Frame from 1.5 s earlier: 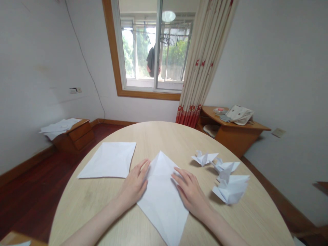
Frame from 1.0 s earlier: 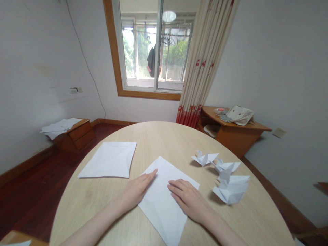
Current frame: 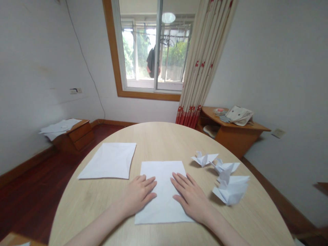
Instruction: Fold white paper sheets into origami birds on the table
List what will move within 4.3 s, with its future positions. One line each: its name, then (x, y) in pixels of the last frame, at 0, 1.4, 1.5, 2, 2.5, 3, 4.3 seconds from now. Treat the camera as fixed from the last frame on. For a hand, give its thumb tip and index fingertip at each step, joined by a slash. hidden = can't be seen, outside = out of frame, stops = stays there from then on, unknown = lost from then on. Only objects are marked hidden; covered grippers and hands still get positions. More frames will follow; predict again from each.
white origami paper sheet: (163, 189) (165, 188) (165, 188) (165, 190) (165, 194) (165, 201) (164, 198)
left hand: (155, 193)/(158, 184) (148, 187)/(151, 165) (148, 187)/(150, 164) (147, 188)/(150, 161) (145, 181)/(152, 165) (155, 193)/(161, 183) (159, 201)/(165, 185)
right hand: (174, 195)/(169, 180) (181, 185)/(181, 164) (181, 184)/(181, 163) (182, 183)/(180, 164) (183, 183)/(175, 172) (183, 190)/(171, 181) (170, 197)/(162, 184)

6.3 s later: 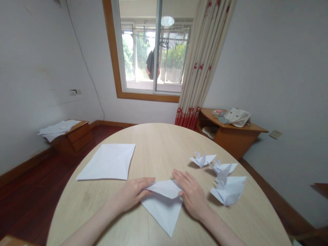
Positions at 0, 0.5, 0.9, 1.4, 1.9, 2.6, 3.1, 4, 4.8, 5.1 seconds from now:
white origami paper sheet: (164, 198) (163, 192) (160, 189) (161, 187) stops
left hand: (152, 191)/(158, 181) (146, 182)/(150, 164) (145, 179)/(149, 162) (150, 192)/(156, 186) (150, 198)/(155, 186) (155, 198)/(158, 180) (155, 200)/(156, 178) (153, 196)/(155, 178) (146, 180)/(150, 172) (147, 185)/(153, 183)
right hand: (176, 192)/(170, 173) (179, 182)/(180, 165) (176, 186)/(170, 175) (175, 190)/(166, 181) (174, 188)/(169, 179) (180, 185)/(171, 178) (180, 188)/(172, 183) (173, 202)/(166, 201) (172, 217)/(154, 205) (181, 204)/(165, 192)

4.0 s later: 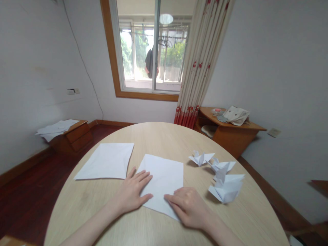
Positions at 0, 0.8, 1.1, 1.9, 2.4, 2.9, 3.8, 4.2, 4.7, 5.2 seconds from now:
white origami paper sheet: (161, 182) (163, 185) (161, 185) (162, 180) (164, 175) (165, 174) (163, 176) (162, 176) (161, 181) (160, 182)
left hand: (151, 195)/(154, 177) (144, 179)/(149, 172) (145, 184)/(152, 182) (158, 215)/(155, 206) (153, 192)/(153, 196) (150, 188)/(149, 193) (155, 195)/(153, 199) (156, 198)/(154, 200) (155, 203)/(157, 203) (156, 208)/(165, 197)
right hand: (171, 201)/(164, 200) (170, 215)/(153, 204) (180, 202)/(163, 191) (164, 221)/(162, 186) (176, 202)/(166, 190) (179, 197)/(172, 201) (176, 183)/(177, 166) (172, 188)/(169, 171) (172, 185)/(182, 169) (171, 186)/(182, 166)

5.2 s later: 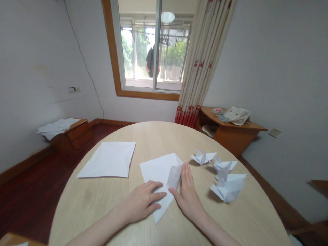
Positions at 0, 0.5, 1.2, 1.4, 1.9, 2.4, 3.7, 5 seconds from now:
white origami paper sheet: (162, 180) (160, 178) (157, 176) (157, 176) (157, 175) (157, 176) (158, 176) (162, 174)
left hand: (159, 206)/(168, 195) (159, 207)/(166, 193) (161, 204)/(166, 188) (161, 203)/(166, 188) (160, 203)/(166, 187) (159, 203)/(166, 188) (158, 202)/(165, 188) (154, 211)/(164, 195)

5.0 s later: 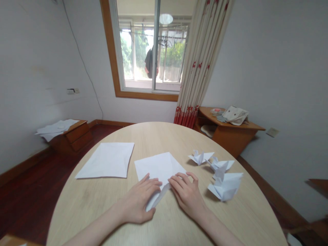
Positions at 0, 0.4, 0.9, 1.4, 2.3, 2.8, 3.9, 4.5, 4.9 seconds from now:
white origami paper sheet: (159, 174) (159, 174) (158, 173) (158, 174) (159, 176) (160, 175) (164, 176) (166, 179) (166, 179)
left hand: (151, 210)/(162, 194) (147, 207)/(163, 193) (155, 194)/(158, 183) (152, 187)/(153, 174) (153, 188)/(152, 165) (151, 186)/(149, 162) (150, 181)/(147, 160) stops
right hand: (174, 185)/(168, 182) (173, 184)/(173, 189) (172, 184)/(173, 190) (170, 186)/(174, 192) (166, 195)/(163, 192) (166, 196)/(160, 195) (161, 208)/(154, 202) (180, 221)/(164, 216) (173, 218)/(169, 216)

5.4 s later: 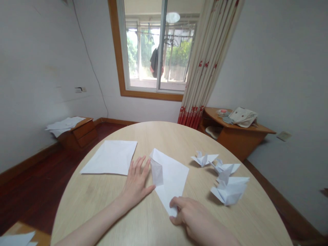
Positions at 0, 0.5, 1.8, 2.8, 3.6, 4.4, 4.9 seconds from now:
white origami paper sheet: (168, 178) (167, 177) (163, 175) (162, 175) (163, 176) (167, 174) (167, 172)
left hand: (152, 181)/(151, 160) (153, 181)/(153, 162) (157, 187)/(158, 178) (157, 192)/(156, 193) (160, 203)/(160, 181) (162, 206)/(162, 194) (159, 193)/(157, 193)
right hand: (175, 216)/(171, 219) (170, 199)/(167, 200) (170, 194)/(163, 189) (169, 195)/(164, 182) (172, 192)/(163, 187) (169, 198)/(163, 189) (170, 205)/(165, 189)

